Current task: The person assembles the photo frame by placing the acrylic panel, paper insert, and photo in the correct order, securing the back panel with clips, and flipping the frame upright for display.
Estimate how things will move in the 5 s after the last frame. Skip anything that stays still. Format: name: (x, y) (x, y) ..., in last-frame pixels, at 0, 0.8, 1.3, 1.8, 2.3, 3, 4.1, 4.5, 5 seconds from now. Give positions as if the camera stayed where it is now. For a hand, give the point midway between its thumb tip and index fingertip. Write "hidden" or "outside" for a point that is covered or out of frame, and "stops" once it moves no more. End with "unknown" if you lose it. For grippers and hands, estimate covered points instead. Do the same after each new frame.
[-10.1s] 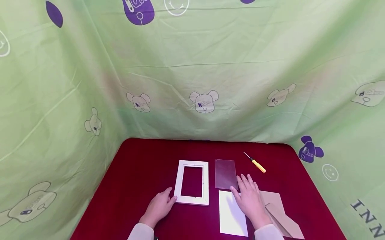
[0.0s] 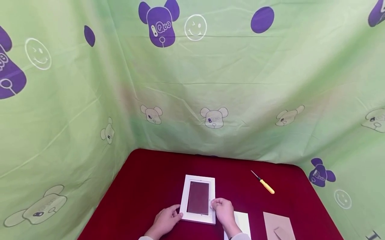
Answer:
right hand: (216, 204) (213, 203) (211, 204) (212, 204) (213, 204) (212, 205) (217, 201) (219, 202) (229, 205)

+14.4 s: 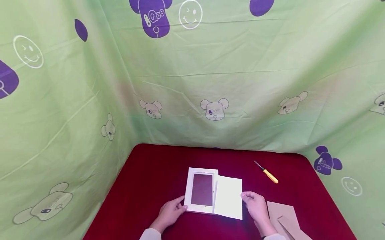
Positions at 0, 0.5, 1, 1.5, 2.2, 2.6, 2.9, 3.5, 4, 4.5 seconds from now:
white paper sheet: (229, 197) (226, 194) (222, 192) (220, 189) (216, 189) (214, 187) (212, 187) (207, 188) (205, 189) (203, 189)
right hand: (247, 196) (244, 194) (240, 191) (238, 189) (234, 188) (231, 187) (228, 186) (223, 186) (221, 187) (219, 188)

